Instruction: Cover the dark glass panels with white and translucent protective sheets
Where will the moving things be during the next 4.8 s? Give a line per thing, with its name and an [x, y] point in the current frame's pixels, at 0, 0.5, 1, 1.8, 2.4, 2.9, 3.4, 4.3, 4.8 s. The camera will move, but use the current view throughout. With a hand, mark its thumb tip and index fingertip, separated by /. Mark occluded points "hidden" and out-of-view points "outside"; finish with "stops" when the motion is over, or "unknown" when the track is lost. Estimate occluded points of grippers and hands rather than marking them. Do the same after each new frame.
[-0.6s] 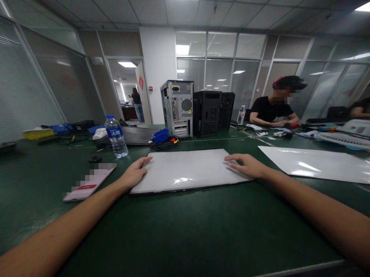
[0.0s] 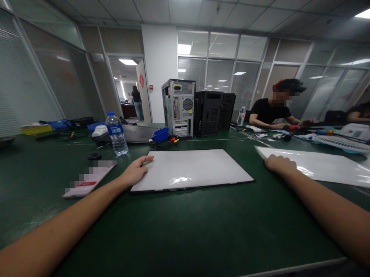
frosted translucent sheet: [318, 164] [279, 160] [231, 161] [204, 167] [194, 168] [191, 168] stops
opaque white sheet: hidden [323, 165] [323, 165] [323, 165] [323, 165] [323, 165] [315, 164] [294, 161] [279, 163]
right hand: [263, 158]/[271, 160] [249, 149]/[248, 151] [241, 156]/[240, 155] [234, 159]/[229, 158] [225, 170]/[220, 166] [231, 160]/[227, 157] [255, 158]/[261, 157] [249, 167]/[246, 157] [246, 144]/[239, 148]

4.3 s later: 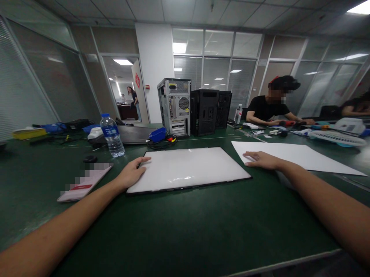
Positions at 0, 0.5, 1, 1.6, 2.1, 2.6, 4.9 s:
opaque white sheet: [289, 156] [275, 159] [211, 166] [192, 167] [186, 167] [186, 163] hidden
left hand: [146, 169]/[150, 159] [146, 168]/[150, 159] [146, 168]/[150, 159] [147, 169]/[150, 158] [141, 173]/[150, 160] [138, 168]/[147, 153] unknown
right hand: [246, 164]/[243, 155] [242, 141]/[236, 145] [240, 151]/[240, 150] [228, 162]/[232, 161] [221, 165]/[231, 167] [208, 186]/[201, 173] [314, 156]/[307, 154]

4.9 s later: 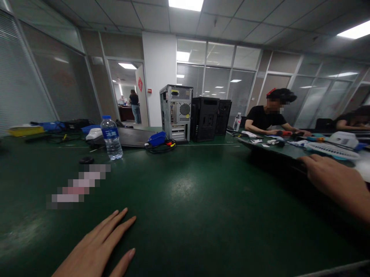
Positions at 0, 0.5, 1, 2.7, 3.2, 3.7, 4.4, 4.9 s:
dark glossy glass panel: [292, 154] [264, 184] [180, 181] [192, 191] stops
opaque white sheet: hidden [318, 171] [318, 171] [296, 163] [204, 169] [194, 173] [192, 174] [191, 176]
right hand: [311, 168]/[304, 166] [273, 201]/[256, 185] [201, 203]/[192, 185] [248, 151]/[248, 151] [186, 190]/[180, 184] [174, 201]/[167, 189] [224, 161]/[223, 153] [256, 164]/[260, 162]

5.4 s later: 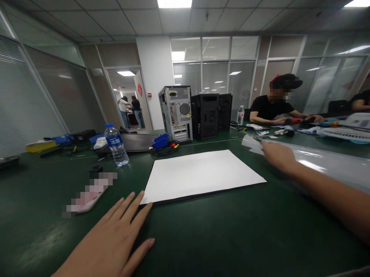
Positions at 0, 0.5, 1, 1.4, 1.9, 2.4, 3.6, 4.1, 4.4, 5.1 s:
glossy clear sheet: [285, 162] [228, 162] [208, 170] [203, 173] [198, 175] [196, 174] [196, 174] hidden hidden hidden
glossy clear sheet: hidden [320, 158] [320, 158] [320, 158] [320, 158] [324, 162] [237, 166] [212, 170] [206, 172] [196, 176]
left hand: [149, 238]/[153, 204] [154, 172]/[156, 169] [153, 175]/[155, 173] [154, 175]/[154, 169] [153, 178]/[154, 170] [153, 177]/[155, 172] stops

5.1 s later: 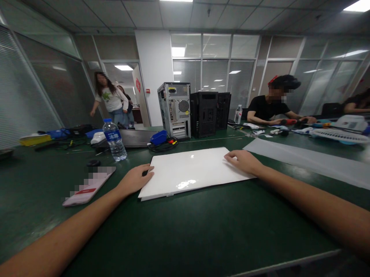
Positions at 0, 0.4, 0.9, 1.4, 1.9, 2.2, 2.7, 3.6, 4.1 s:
frosted translucent sheet: [311, 160] [311, 160] [311, 160] [311, 160] [311, 160] [311, 160] [311, 160] [315, 160] [234, 157]
left hand: [153, 172]/[154, 168] [154, 171]/[153, 167] [153, 171]/[154, 167] [154, 173]/[153, 167] [154, 167]/[153, 164] [175, 157]/[174, 152] [181, 156]/[180, 151] [179, 156]/[175, 155] [149, 174]/[149, 166]
right hand: [226, 158]/[225, 159] [233, 159]/[232, 154] [230, 160]/[228, 154] [229, 161]/[228, 154] [222, 170]/[216, 159] [210, 192]/[202, 172] [210, 191]/[202, 178] [263, 152]/[265, 148] [209, 161]/[204, 151]

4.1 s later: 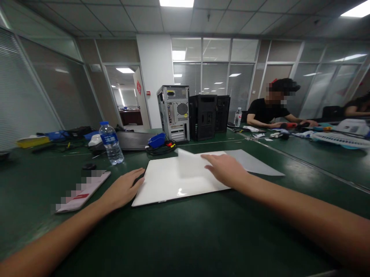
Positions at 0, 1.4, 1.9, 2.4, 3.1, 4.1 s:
frosted translucent sheet: [231, 164] [182, 177] [188, 175] [192, 173] [193, 173] [196, 173]
left hand: [144, 180]/[144, 170] [151, 173]/[151, 165] [174, 164]/[174, 158] unknown
right hand: [206, 167]/[202, 156] [189, 205]/[180, 187] [202, 196]/[192, 187] [200, 197]/[192, 188] [199, 195]/[190, 190] [198, 203]/[192, 200]

